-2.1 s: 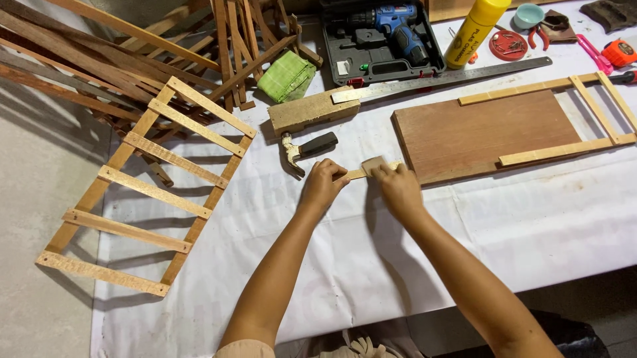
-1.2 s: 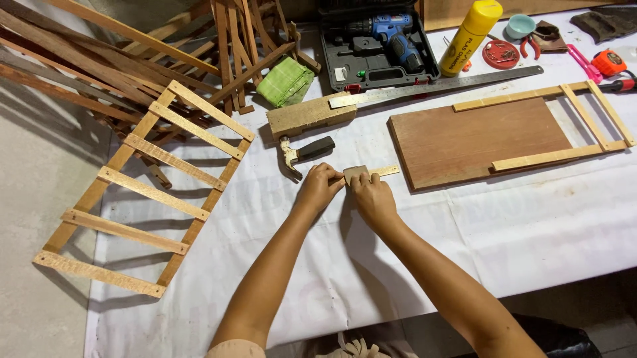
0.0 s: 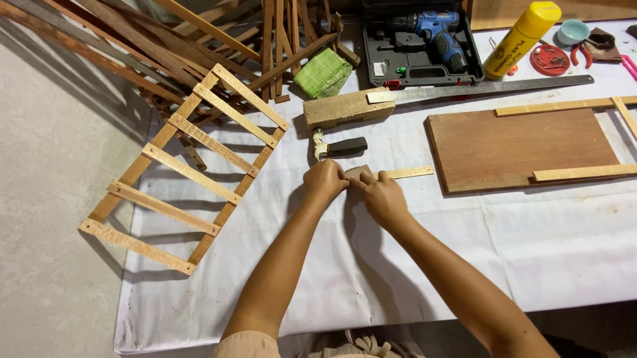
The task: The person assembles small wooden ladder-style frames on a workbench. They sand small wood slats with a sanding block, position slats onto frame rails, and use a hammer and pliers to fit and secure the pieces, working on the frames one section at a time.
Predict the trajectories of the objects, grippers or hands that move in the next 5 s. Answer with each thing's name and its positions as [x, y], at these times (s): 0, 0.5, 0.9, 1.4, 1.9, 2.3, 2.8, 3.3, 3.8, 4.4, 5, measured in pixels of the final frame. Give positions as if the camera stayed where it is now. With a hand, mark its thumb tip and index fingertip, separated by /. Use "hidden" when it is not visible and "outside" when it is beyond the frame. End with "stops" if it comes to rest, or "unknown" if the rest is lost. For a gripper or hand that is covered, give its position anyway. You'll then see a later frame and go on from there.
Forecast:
short wooden slat: [391, 175] [389, 174] [390, 174] [400, 172] [400, 169] [390, 171] [387, 171] stops
folded brown sandpaper: [357, 175] [360, 174] [415, 167] [431, 157] [425, 159] [399, 168] [401, 167] [400, 168] [395, 169] [393, 168] [371, 172]
left hand: [347, 184]/[344, 180] [348, 183]/[345, 177] [343, 176]/[349, 177] [405, 179]/[403, 169] [393, 178]/[390, 168] [389, 175]/[387, 167] [387, 178]/[387, 170] [388, 179]/[387, 170] [347, 182]/[349, 176] [344, 183]/[340, 179] [342, 181]/[341, 179]
right hand: [370, 192]/[352, 179] [370, 191]/[353, 174] [428, 184]/[409, 168] [438, 175]/[432, 158] [435, 174]/[428, 160] [402, 196]/[397, 169] [411, 188]/[401, 170] [407, 190]/[396, 170] [399, 184]/[387, 173] [405, 184]/[387, 173] [378, 191]/[365, 174]

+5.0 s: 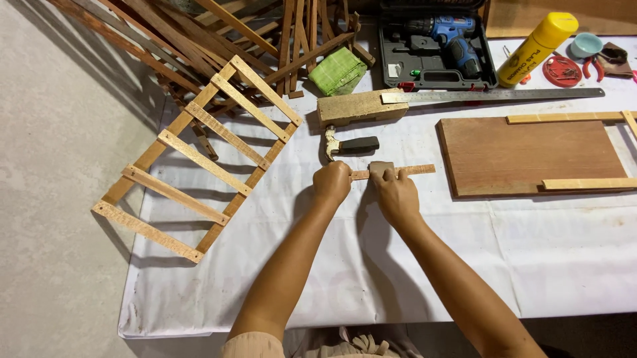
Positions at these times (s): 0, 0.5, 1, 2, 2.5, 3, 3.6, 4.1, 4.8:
folded brown sandpaper: [381, 170] [394, 170] [418, 158] [429, 173] [404, 175] [367, 175] [364, 175] [399, 149] [401, 146]
left hand: [351, 178]/[351, 175] [342, 174]/[348, 175] [393, 179]/[390, 170] [397, 182]/[395, 180] [368, 184]/[367, 181] [354, 180]/[357, 167] [352, 178]/[360, 167] [388, 163]/[412, 130] [395, 141]/[409, 129]
right hand: [387, 189]/[374, 172] [404, 188]/[385, 174] [428, 175]/[423, 159] [441, 193]/[429, 175] [418, 194]/[402, 180] [383, 195]/[364, 179] [373, 192]/[359, 177] [415, 163]/[402, 149] [434, 152]/[421, 134]

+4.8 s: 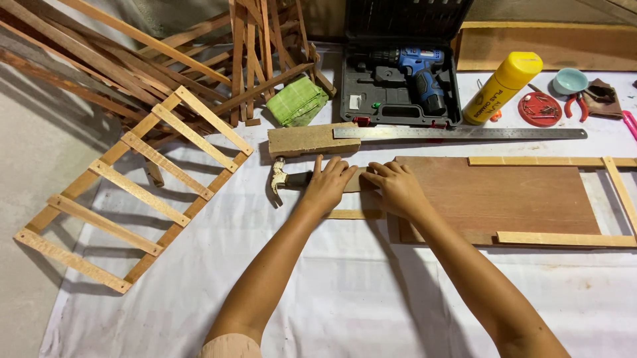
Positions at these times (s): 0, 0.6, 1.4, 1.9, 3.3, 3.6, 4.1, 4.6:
short wooden slat: [346, 214] [342, 216] [402, 189] [503, 187] [567, 193] [567, 195] stops
left hand: [339, 179]/[355, 166] [343, 226]/[343, 215] [411, 198]/[402, 153] [532, 197]/[515, 145] [592, 191]/[579, 164] [597, 191]/[585, 167] [581, 161]/[589, 149] [582, 160]/[585, 151]
right hand: [378, 193]/[364, 173] [358, 225]/[355, 215] [423, 218]/[422, 212] [533, 222]/[524, 214] [620, 212]/[605, 192] [619, 212]/[604, 190] [609, 197]/[613, 173] [609, 198]/[611, 175]

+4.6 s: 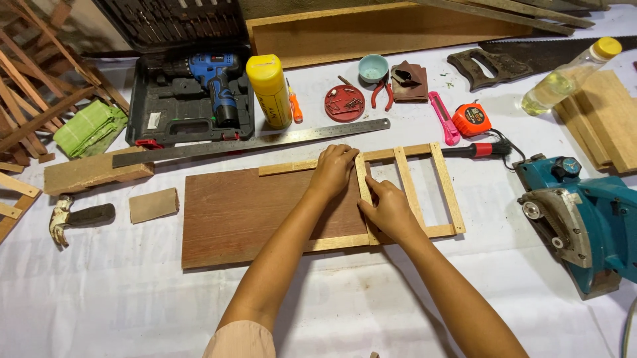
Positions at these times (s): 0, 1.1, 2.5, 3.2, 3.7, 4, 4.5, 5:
left hand: [353, 161]/[357, 151] [365, 248]/[367, 229] [373, 247]/[372, 230] [367, 246]/[368, 228] [359, 239]/[356, 215] [350, 217]/[349, 199] stops
right hand: [361, 203]/[369, 176] [382, 248]/[375, 216] [382, 249]/[375, 224] [379, 247]/[371, 224] [361, 225]/[360, 199] [354, 220]/[357, 194] [353, 218]/[358, 196] [353, 221]/[358, 200]

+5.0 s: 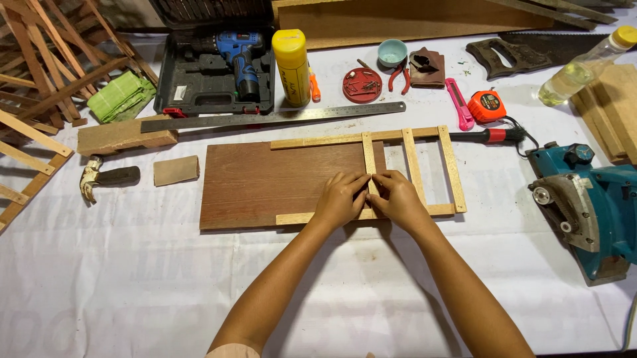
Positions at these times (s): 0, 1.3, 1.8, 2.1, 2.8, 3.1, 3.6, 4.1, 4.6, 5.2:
small metal nail: hidden hidden hidden hidden hidden hidden [378, 90] [370, 134] stops
left hand: [365, 193]/[367, 176] [357, 73]/[360, 68] [357, 81]/[355, 78] [369, 74]/[366, 69] [364, 73]/[360, 75] [369, 70]/[371, 62] [374, 95]/[374, 93] [366, 138]/[366, 129] [364, 140]/[365, 134] [369, 142]/[367, 133]
right hand: [370, 197]/[376, 178] [375, 69]/[371, 64] [374, 79]/[373, 74] [374, 69]/[373, 66] [381, 67]/[375, 62] [384, 70]/[380, 64] [383, 91]/[377, 84] [379, 131]/[376, 130] [376, 134]/[373, 132] [372, 137]/[372, 133]

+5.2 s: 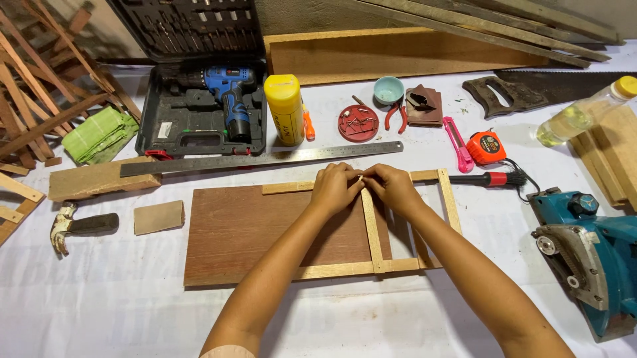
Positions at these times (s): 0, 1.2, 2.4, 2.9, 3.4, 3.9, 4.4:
claw hammer with black handle: [82, 227] [82, 227] [82, 227] [82, 227] [87, 225] [89, 223] [163, 200]
left hand: [362, 184]/[360, 174] [361, 190]/[362, 180] [91, 246]/[82, 232] [26, 253]/[17, 243] [35, 247]/[27, 226] [30, 246]/[29, 226] [108, 220]/[112, 202]
right hand: [366, 180]/[365, 175] [362, 187]/[366, 182] [94, 246]/[78, 230] [15, 249]/[2, 236] [35, 253]/[17, 235] [29, 257]/[7, 241] [105, 241]/[101, 218]

